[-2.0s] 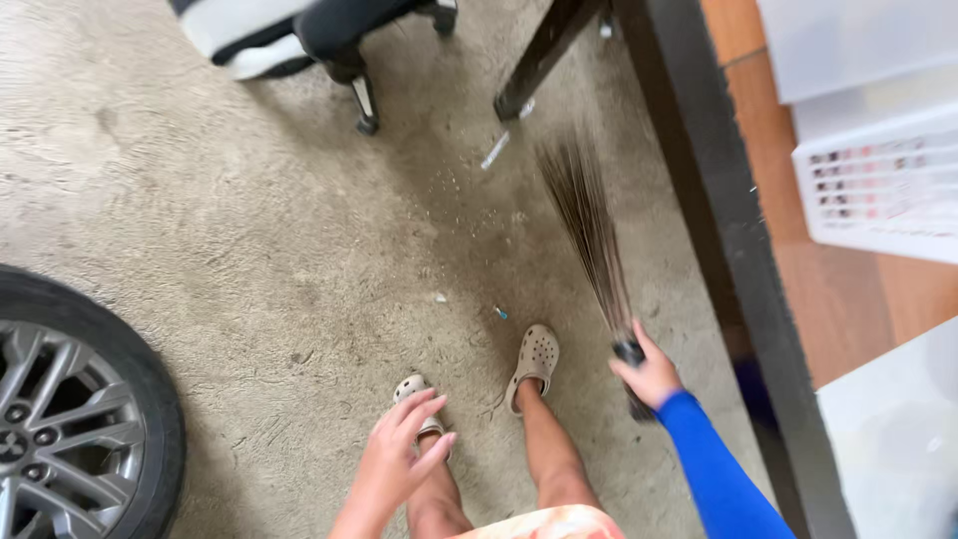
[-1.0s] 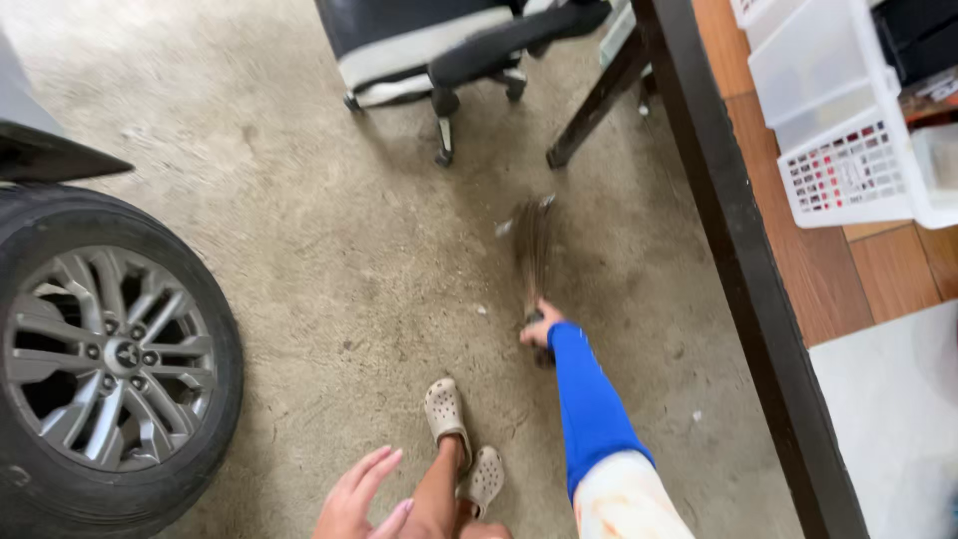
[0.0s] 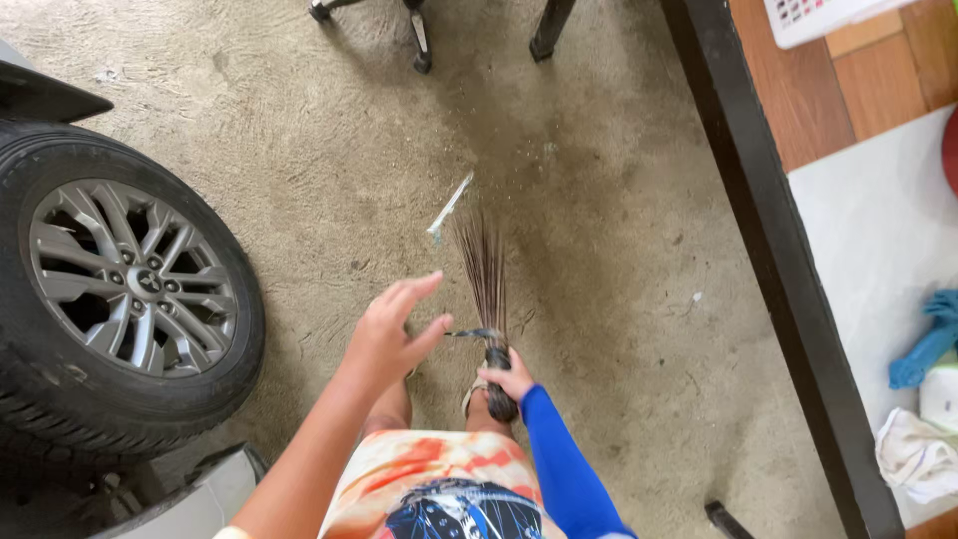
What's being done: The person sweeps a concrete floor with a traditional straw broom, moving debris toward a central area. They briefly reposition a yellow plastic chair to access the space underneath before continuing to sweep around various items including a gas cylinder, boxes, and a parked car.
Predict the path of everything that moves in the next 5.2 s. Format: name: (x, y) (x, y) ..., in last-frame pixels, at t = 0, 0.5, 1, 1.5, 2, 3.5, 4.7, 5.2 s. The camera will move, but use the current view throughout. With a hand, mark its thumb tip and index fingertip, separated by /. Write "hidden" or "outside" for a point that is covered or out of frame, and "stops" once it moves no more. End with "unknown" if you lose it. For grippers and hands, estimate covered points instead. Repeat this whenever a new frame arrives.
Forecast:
brown stick broom with black-wrapped handle: (489, 307) (514, 241) (527, 211) (450, 199) (417, 187) (358, 176) (339, 200) (261, 116)
thin clear plastic wrapper: (451, 204) outside stops
small blue scrap: (436, 237) outside stops
left hand: (448, 322)/(439, 275) (342, 312)/(336, 275) (295, 293)/(290, 253) (276, 286)/(272, 246) (261, 298)/(254, 263) (254, 217)/(226, 197) (302, 203)/(267, 207) (244, 164)/(211, 162)
right hand: (481, 372)/(495, 350) (482, 292)/(513, 272) (491, 260)/(535, 243) (442, 272)/(477, 237) (422, 234)/(451, 205) (398, 206)/(405, 188) (359, 185)/(364, 193) (297, 93)/(298, 105)

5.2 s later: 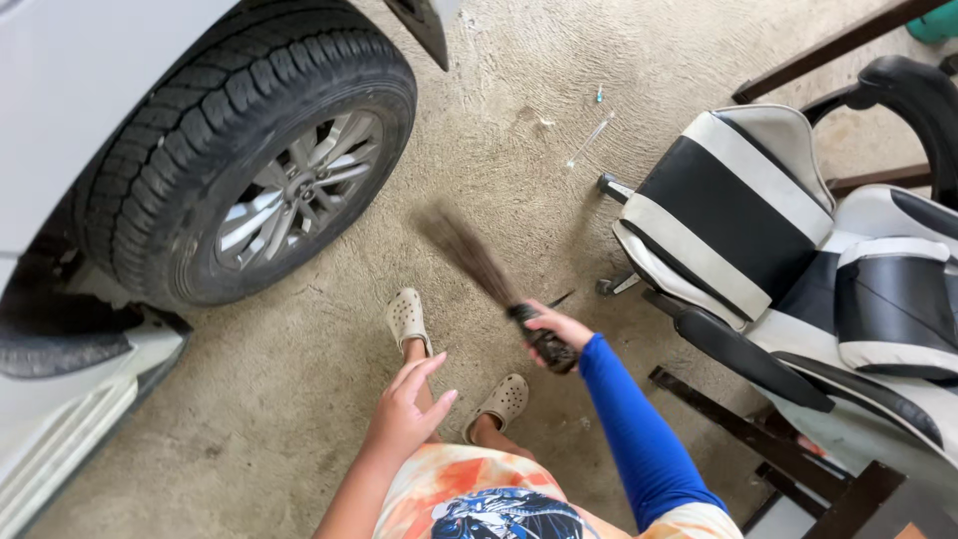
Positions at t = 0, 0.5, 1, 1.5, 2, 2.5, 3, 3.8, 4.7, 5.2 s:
brown stick broom with black-wrapped handle: (497, 284) (533, 169) (490, 333) (544, 296) (581, 255) (600, 168) (616, 17) (645, 52) outside outside
left hand: (454, 396)/(441, 356) (361, 256)/(366, 213) (407, 222)/(424, 182) (445, 242)/(466, 204) (489, 188)/(510, 150) (568, 85)/(586, 47) outside outside outside outside
right hand: (531, 325)/(520, 303) (529, 208)/(530, 195) (490, 309)/(478, 320) (512, 328)/(518, 327) (552, 244)/(545, 253) (566, 195)/(569, 197) (590, 32)/(575, 39) (616, 73)/(618, 84) outside outside

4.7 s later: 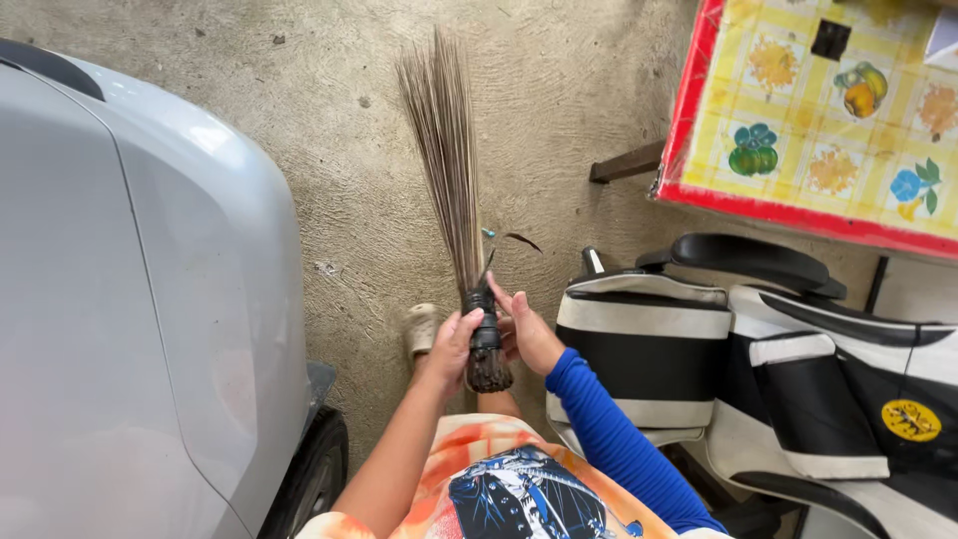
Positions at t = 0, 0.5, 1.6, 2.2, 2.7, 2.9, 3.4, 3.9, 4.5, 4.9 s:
brown stick broom with black-wrapped handle: (461, 225) (426, 219) (436, 228) (507, 215) (497, 194) (487, 201) (510, 204) (511, 199) (504, 200) (508, 192)
left hand: (476, 311)/(489, 312) (441, 313)/(444, 307) (445, 343)/(416, 318) (471, 349)/(432, 314) (455, 328)/(429, 316) (453, 320)/(432, 320) (471, 335)/(453, 322) (473, 330)/(435, 307) (477, 315)/(456, 300) (472, 317)/(444, 319)
right hand: (522, 300)/(495, 287) (482, 255)/(479, 274) (445, 293)/(453, 319) (399, 270)/(414, 300) (387, 261)/(401, 265) (510, 261)/(499, 257) (483, 280)/(481, 304) (468, 323)/(486, 339) (456, 299)/(466, 321) (482, 311)/(500, 292)

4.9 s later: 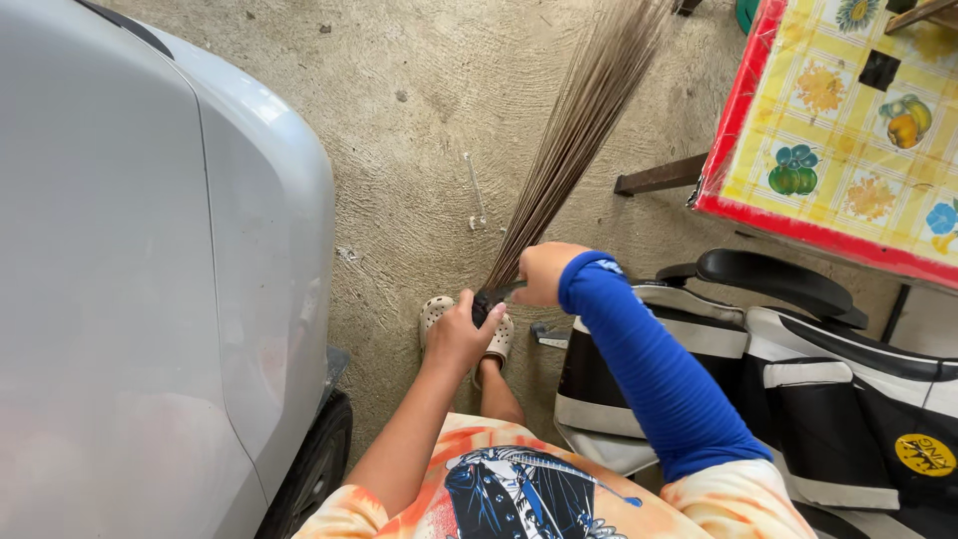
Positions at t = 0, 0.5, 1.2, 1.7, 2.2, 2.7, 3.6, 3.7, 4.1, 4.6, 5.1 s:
brown stick broom with black-wrapped handle: (551, 187) (574, 200) (576, 205) (562, 190) (517, 180) (491, 204) (518, 199) (483, 200) (491, 198) (472, 237) (533, 204)
left hand: (503, 306)/(474, 306) (501, 309)/(474, 314) (501, 299)/(505, 324) (494, 291)/(496, 313) (491, 291)/(482, 296) (482, 311)/(470, 319) (463, 321)/(474, 334) (446, 311)/(460, 327) (471, 300)/(458, 316) (450, 338)/(430, 347) (500, 317)/(476, 324)
right hand: (516, 300)/(534, 284) (563, 271)/(556, 277) (492, 288)/(474, 262) (517, 268)/(514, 285) (506, 306)/(512, 326) (488, 328)/(488, 342) (475, 293)/(480, 307) (496, 299)/(500, 313) (475, 333)/(496, 357) (518, 253)/(526, 276) (533, 280)/(536, 294)

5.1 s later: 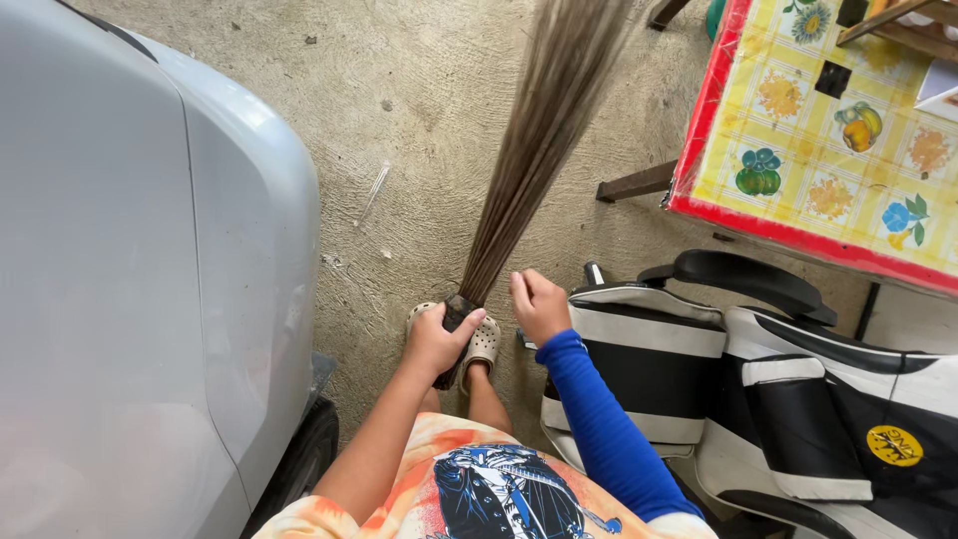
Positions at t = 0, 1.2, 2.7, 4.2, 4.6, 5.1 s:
brown stick broom with black-wrapped handle: (512, 202) (457, 197) (452, 190) (469, 210) (469, 215) (430, 216)
left hand: (482, 312)/(460, 320) (437, 293)/(433, 317) (439, 319)/(436, 314) (449, 313)/(471, 325) (442, 315)/(469, 326) (428, 305)/(456, 305)
right hand: (514, 276)/(518, 291) (470, 343)/(483, 355) (404, 290)/(400, 278) (479, 302)/(487, 325) (466, 315)/(479, 303) (447, 326)/(447, 297)

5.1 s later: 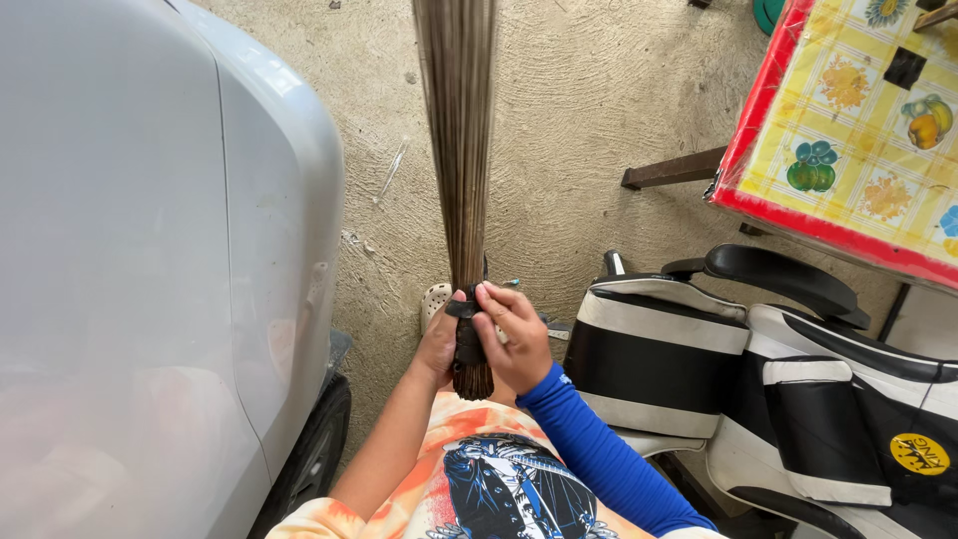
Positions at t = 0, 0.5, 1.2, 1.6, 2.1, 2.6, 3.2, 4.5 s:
brown stick broom with black-wrapped handle: (464, 202) (435, 202) (426, 202) (429, 207) (435, 205) (436, 219) (460, 210) (529, 296)
left hand: (457, 295)/(483, 295) (453, 295)/(469, 295) (452, 286)/(457, 283) (459, 293)/(464, 290) (464, 283)/(478, 287) (463, 282)/(478, 286) (480, 289)/(496, 294) (455, 297)/(459, 297)
right hand: (478, 318)/(480, 288) (457, 327)/(467, 290) (465, 300)/(460, 284) (476, 286)/(474, 284) (479, 274)/(479, 271) (485, 274)/(478, 281) (502, 286)/(502, 289) (511, 378)/(534, 343)

